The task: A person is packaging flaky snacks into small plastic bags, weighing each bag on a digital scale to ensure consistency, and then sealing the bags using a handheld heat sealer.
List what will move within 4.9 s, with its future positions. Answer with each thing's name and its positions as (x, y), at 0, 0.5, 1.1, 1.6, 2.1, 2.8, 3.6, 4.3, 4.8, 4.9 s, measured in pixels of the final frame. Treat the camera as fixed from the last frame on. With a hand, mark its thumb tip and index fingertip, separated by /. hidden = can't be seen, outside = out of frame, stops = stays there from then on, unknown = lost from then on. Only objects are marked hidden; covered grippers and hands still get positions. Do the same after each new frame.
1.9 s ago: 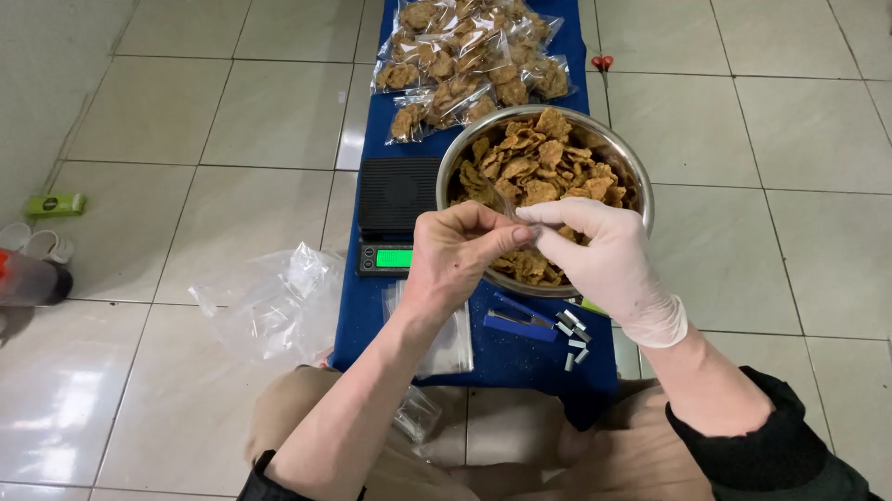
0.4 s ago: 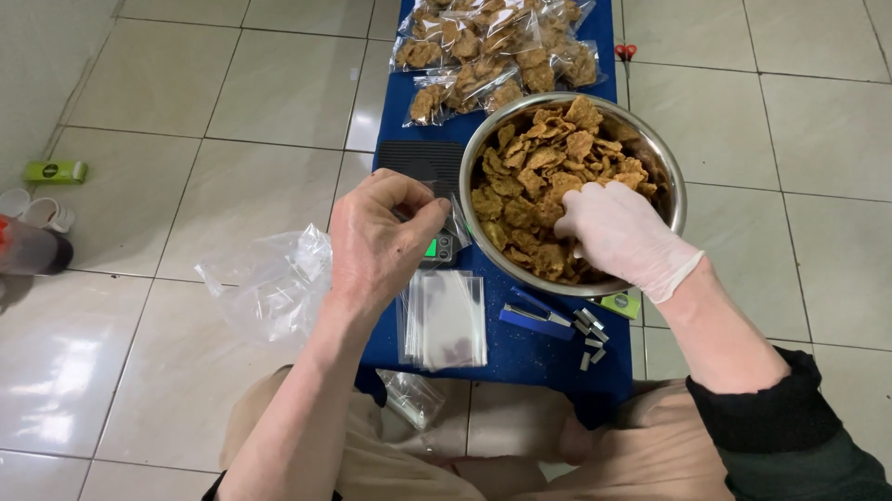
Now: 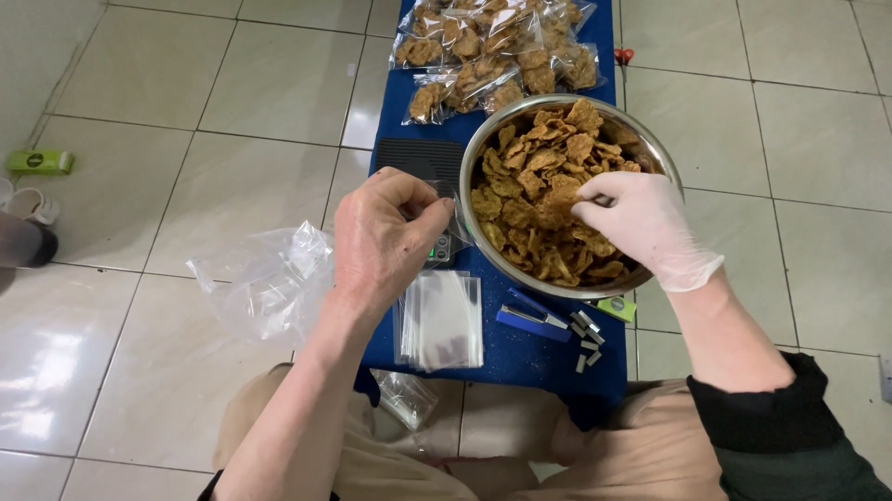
small clear plastic bag: (449, 220) (467, 228) (485, 226) (495, 223) (504, 229) (515, 229) (522, 234) (518, 225) (526, 234) (528, 235)
large golden snack chip: (559, 200) (551, 209) (555, 214) (525, 199) (525, 198) (530, 200) (537, 222) (530, 217) (527, 229) (529, 232)
left hand: (440, 205)/(437, 212) (459, 212)/(455, 218) (479, 214)/(469, 222) (488, 206)/(482, 213) (492, 209)/(500, 214) (513, 212)/(512, 218) (526, 211)/(520, 223) (540, 248)/(520, 229) (546, 255)/(534, 218) (547, 260)/(537, 222)
right hand: (577, 205)/(573, 193) (547, 220)/(545, 206) (557, 208)/(561, 187) (532, 207)/(540, 193) (533, 204)/(537, 187) (532, 208)/(530, 190) (523, 238)/(508, 216) (544, 208)/(534, 195) (548, 225)/(539, 219) (549, 225)/(540, 221)

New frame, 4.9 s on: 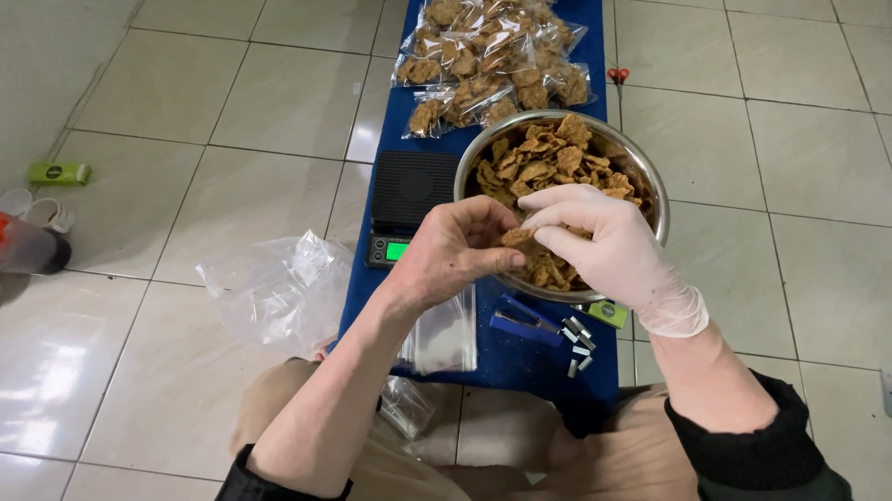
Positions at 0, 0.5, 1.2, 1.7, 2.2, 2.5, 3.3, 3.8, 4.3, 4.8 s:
small clear plastic bag: (516, 241) (531, 240) (519, 206) (470, 183) (470, 184) (480, 205) (514, 233) (513, 246) (510, 244) (465, 214)
large golden snack chip: (517, 238) (527, 240) (512, 207) (462, 184) (463, 186) (472, 201) (511, 233) (507, 250) (483, 226) (457, 201)
golden snack chip: hidden hidden hidden hidden hidden (537, 225) (549, 212) (523, 233) (499, 234) (475, 235)
left hand: (533, 264)/(525, 228) (550, 274)/(554, 224) (508, 231)/(512, 194) (476, 204)/(463, 158) (472, 209)/(459, 163) (482, 220)/(476, 178) (506, 251)/(514, 210) (533, 271)/(538, 236) (535, 261)/(537, 226) (480, 210)/(472, 189)
right hand: (536, 231)/(527, 228) (549, 231)/(546, 230) (601, 190)/(583, 173) (595, 196)/(586, 193) (530, 253)/(519, 252) (545, 219)/(540, 211) (566, 211)/(563, 204) (531, 232)/(531, 235) (533, 234)/(526, 241) (597, 196)/(586, 189)

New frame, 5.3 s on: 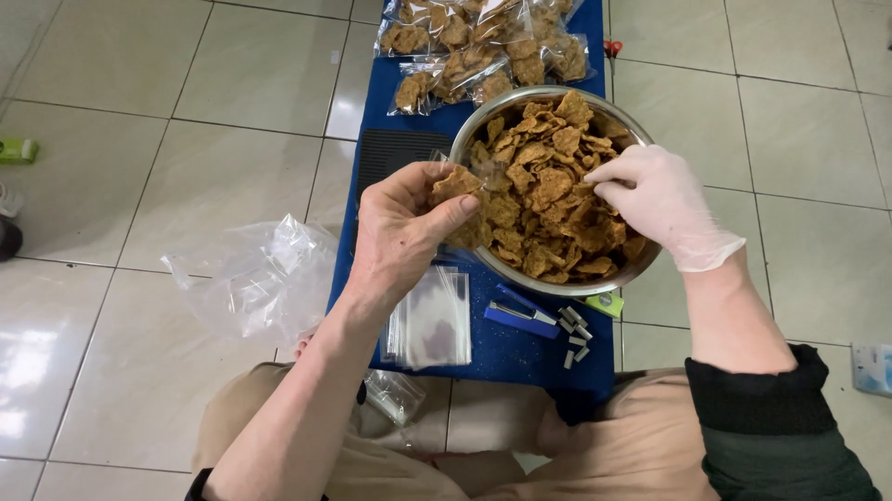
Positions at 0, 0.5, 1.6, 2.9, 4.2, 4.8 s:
small clear plastic bag: (463, 203) (489, 220) (473, 212) (443, 210) stops
large golden snack chip: (454, 185) (480, 207) (464, 204) (435, 196) (440, 200) (442, 200)
golden snack chip: (470, 230) (488, 251) hidden hidden hidden hidden
left hand: (482, 198)/(469, 172) (506, 220)/(490, 191) (496, 221)/(485, 191) (464, 212)/(450, 179) stops
right hand: (596, 186)/(591, 177) (604, 178)/(597, 159) (591, 207)/(579, 196) (538, 213)/(557, 225) (528, 256)/(532, 255) (526, 250)/(527, 256)

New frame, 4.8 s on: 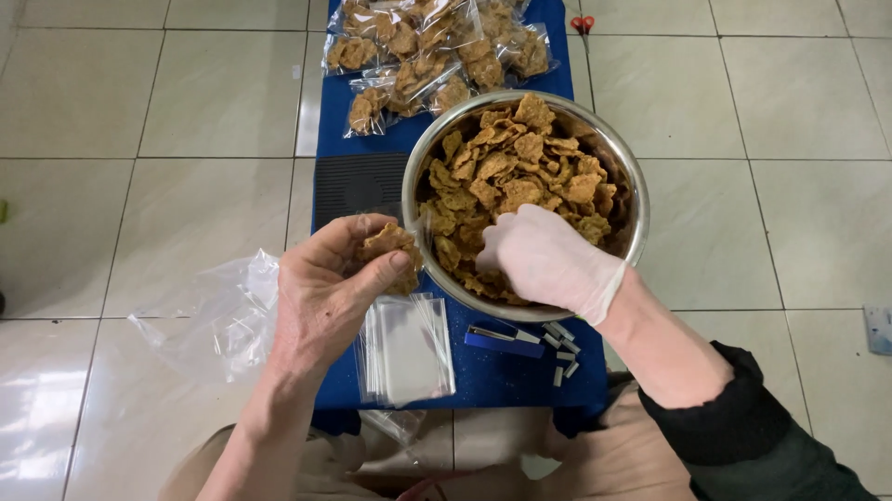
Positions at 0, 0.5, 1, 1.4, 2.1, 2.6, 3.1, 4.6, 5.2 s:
small clear plastic bag: (396, 253) (391, 255) (437, 255) (456, 262) (453, 266) (464, 276) (470, 264) (432, 252) (437, 246)
small golden snack chip: hidden hidden (510, 232) (493, 241) (456, 263) (466, 265) (476, 265) hidden hidden
left hand: (414, 253)/(402, 220) (418, 255)/(405, 222) (458, 274)/(451, 240) (479, 286)/(474, 249) (480, 287)/(476, 249) (484, 298)/(479, 250) (479, 294)/(471, 226) (398, 218)/(397, 210) (397, 228)/(394, 219)
right hand: (500, 266)/(502, 272) (487, 245)/(480, 245) (533, 230)/(506, 209) (504, 232)/(492, 228) (480, 276)/(466, 271) (492, 262)/(483, 252) (494, 261)/(497, 268) (473, 267)/(461, 247) (484, 252)/(473, 244)

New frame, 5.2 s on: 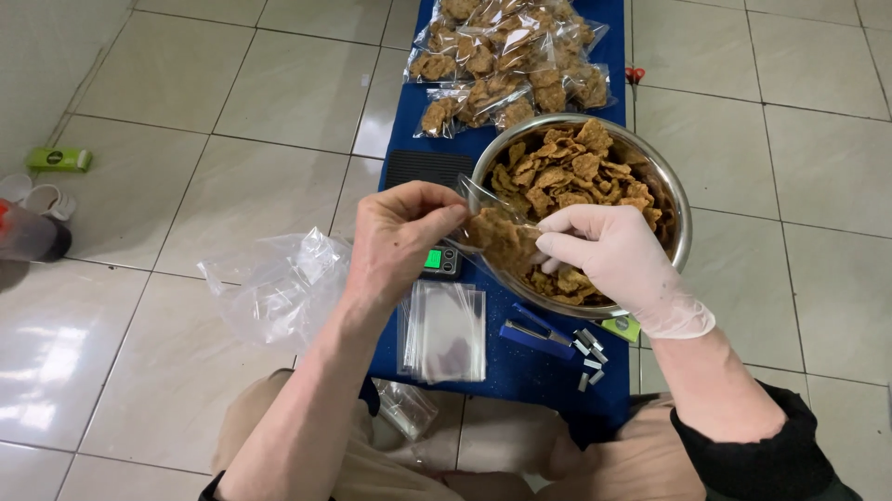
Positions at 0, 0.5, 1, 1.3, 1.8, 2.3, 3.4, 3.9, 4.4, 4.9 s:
small clear plastic bag: (499, 232) (412, 172) (422, 184) (419, 187) (414, 189) (414, 189) (417, 188) (407, 169) (518, 266) (515, 211)
left hand: (471, 209)/(470, 201) (385, 165)/(383, 163) (393, 178)/(395, 176) (382, 188)/(387, 184) (360, 159)/(354, 175) (373, 176)/(364, 192) (382, 198)/(374, 203) (373, 167)/(382, 169) (508, 237)/(518, 242) (518, 240)/(512, 202)
right hand: (540, 244)/(530, 237) (546, 245)/(536, 232) (546, 247)/(537, 239) (547, 251)/(539, 243) (556, 249)/(547, 241) (551, 250)/(544, 240) (557, 247)/(548, 239) (560, 239)/(549, 229) (538, 243)/(534, 248) (574, 204)/(565, 194)

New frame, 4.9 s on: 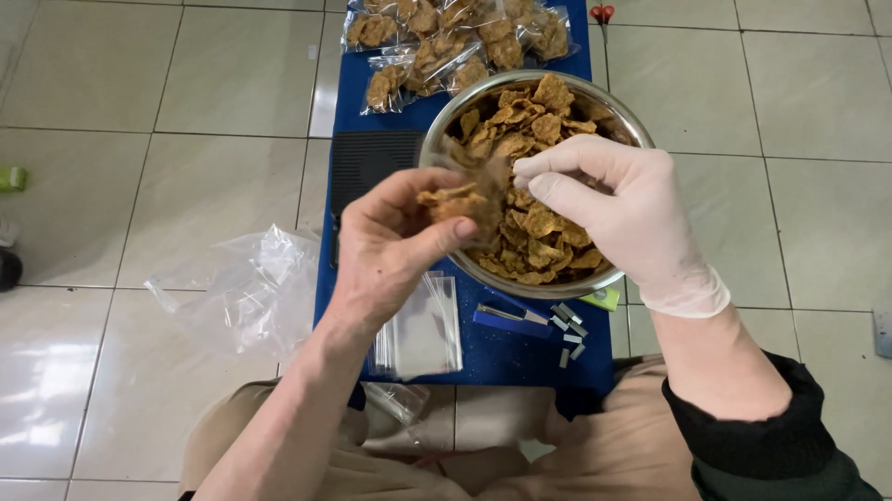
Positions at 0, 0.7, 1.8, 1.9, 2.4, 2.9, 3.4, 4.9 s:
small clear plastic bag: (463, 198) (399, 180) (479, 231) (490, 234) (494, 246) stops
small golden snack chip: hidden hidden (532, 213) (526, 215) (503, 236) hidden hidden hidden
left hand: (467, 232)/(457, 188) (416, 214)/(408, 182) (485, 260)/(479, 204) (491, 263)/(485, 209) (506, 267)/(505, 222) (501, 272)/(500, 221) (497, 261)/(493, 212) (483, 203)/(471, 197)
right hand: (530, 181)/(519, 170) (493, 242)/(507, 256) (553, 194)/(544, 209) (550, 200)/(541, 218) (531, 231)/(517, 233) (526, 265)/(502, 235) (543, 242)/(520, 211) (518, 207)/(522, 223)

